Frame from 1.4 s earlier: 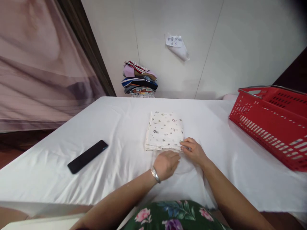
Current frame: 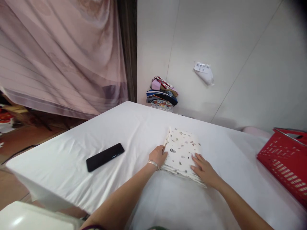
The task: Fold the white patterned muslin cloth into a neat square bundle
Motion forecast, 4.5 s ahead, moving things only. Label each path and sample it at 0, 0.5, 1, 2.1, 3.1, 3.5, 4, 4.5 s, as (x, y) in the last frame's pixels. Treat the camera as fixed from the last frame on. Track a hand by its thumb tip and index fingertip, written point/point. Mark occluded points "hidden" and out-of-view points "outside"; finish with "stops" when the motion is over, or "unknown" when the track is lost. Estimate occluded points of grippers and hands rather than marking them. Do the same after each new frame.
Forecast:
right hand: (192, 166)/(191, 157) (185, 143)/(189, 139) (169, 135)/(172, 130) (172, 130)/(170, 127) (174, 134)/(169, 136) (173, 134)/(173, 137) (172, 136)/(170, 138) (174, 137)/(170, 139)

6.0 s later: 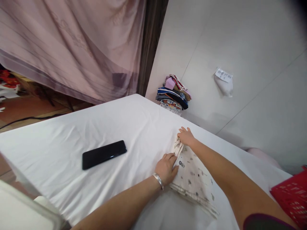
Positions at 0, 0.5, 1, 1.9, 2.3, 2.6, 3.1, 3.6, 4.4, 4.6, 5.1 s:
left hand: (177, 167)/(178, 160) (177, 167)/(178, 160) (177, 167)/(178, 160) (177, 167)/(179, 160) (177, 168)/(178, 161) (177, 168)/(179, 161) (177, 168)/(178, 162) (177, 163)/(178, 163) (181, 139)/(179, 139) (180, 139)/(177, 138) (181, 138)/(178, 136)
right hand: (182, 139)/(178, 139) (183, 139)/(179, 139) (183, 139)/(179, 140) (184, 140)/(179, 140) (183, 141)/(179, 141) (183, 140)/(180, 141) (181, 133)/(179, 131) (188, 134)/(186, 133) (189, 150)/(190, 144) stops

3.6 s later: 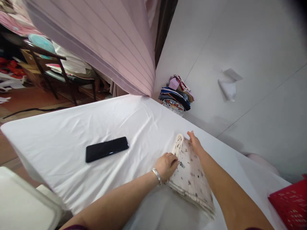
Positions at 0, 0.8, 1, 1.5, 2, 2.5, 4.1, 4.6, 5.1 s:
white patterned muslin cloth: (190, 172) (187, 172) (186, 172) (186, 172) (187, 172) (187, 172) (188, 171) (193, 166) (193, 167)
left hand: (178, 162)/(178, 163) (182, 139)/(179, 139) (181, 139)/(177, 138) (182, 139)/(179, 136) (180, 139)/(178, 135) (183, 134)/(180, 137) (181, 135)/(178, 134) (173, 165)/(172, 166) (177, 166)/(176, 171)
right hand: (190, 135)/(187, 134) (190, 151)/(190, 145) (189, 151)/(190, 146) (190, 151)/(190, 146) (190, 151)/(190, 145) (189, 151)/(190, 145) (187, 154)/(189, 148) (182, 177)/(181, 163) (177, 182)/(178, 167)

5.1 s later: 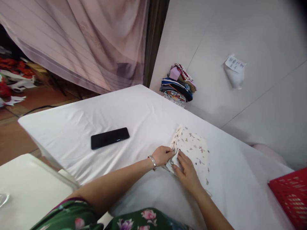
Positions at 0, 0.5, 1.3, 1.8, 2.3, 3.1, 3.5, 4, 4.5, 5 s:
left hand: (174, 153)/(173, 158) (172, 151)/(172, 152) (170, 150)/(171, 145) (171, 152)/(170, 148) (169, 152)/(168, 149) (169, 152)/(169, 149) (170, 150)/(169, 148) (173, 152)/(168, 146) (201, 194)/(208, 183) (199, 187)/(206, 180)
right hand: (174, 167)/(176, 154) (185, 161)/(184, 168) (177, 165)/(175, 155) (175, 164)/(172, 160) (174, 138)/(176, 132) (176, 136)/(178, 130) (201, 161)/(200, 154) (215, 182)/(208, 176) (211, 193)/(212, 184) (214, 199)/(211, 195)

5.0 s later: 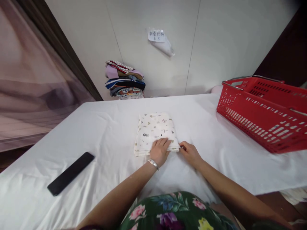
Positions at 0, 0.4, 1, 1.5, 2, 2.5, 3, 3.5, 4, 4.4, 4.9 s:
white patterned muslin cloth: (155, 133) (155, 133) (156, 134) (157, 136) (156, 136) (156, 138) (156, 140) (152, 142) stops
left hand: (169, 150)/(172, 142) (170, 149)/(175, 143) (175, 155)/(179, 148) (174, 157)/(180, 150) (171, 154)/(172, 151) (168, 158)/(170, 159) (165, 162)/(168, 159) (129, 163)/(130, 160) (136, 162)/(137, 163) (135, 163)/(137, 163) (135, 160)/(135, 160)
right hand: (181, 149)/(179, 149) (180, 151)/(180, 152) (181, 154)/(182, 156) (181, 159)/(182, 160) (179, 155)/(177, 154) (179, 165)/(178, 164) (175, 166)/(173, 158) (166, 162)/(165, 160) (138, 156)/(140, 158) (138, 160)/(140, 161) (138, 156)/(140, 158)

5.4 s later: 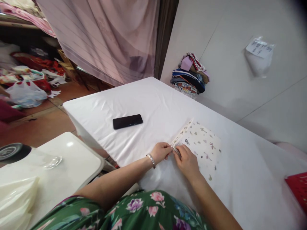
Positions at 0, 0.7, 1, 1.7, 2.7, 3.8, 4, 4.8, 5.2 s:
left hand: (173, 148)/(171, 153) (171, 151)/(168, 152) (172, 150)/(171, 151) (176, 148)/(175, 150) (173, 150)/(175, 151) (174, 148)/(173, 149) (173, 148)/(172, 148) (168, 146)/(171, 142) (173, 146)/(170, 147)
right hand: (175, 152)/(175, 151) (180, 152)/(179, 150) (179, 152)/(177, 151) (176, 151)/(179, 151) (178, 152)/(180, 152) (180, 152)/(180, 151) (182, 152)/(181, 150) (180, 151)/(181, 148) (182, 150)/(183, 147)

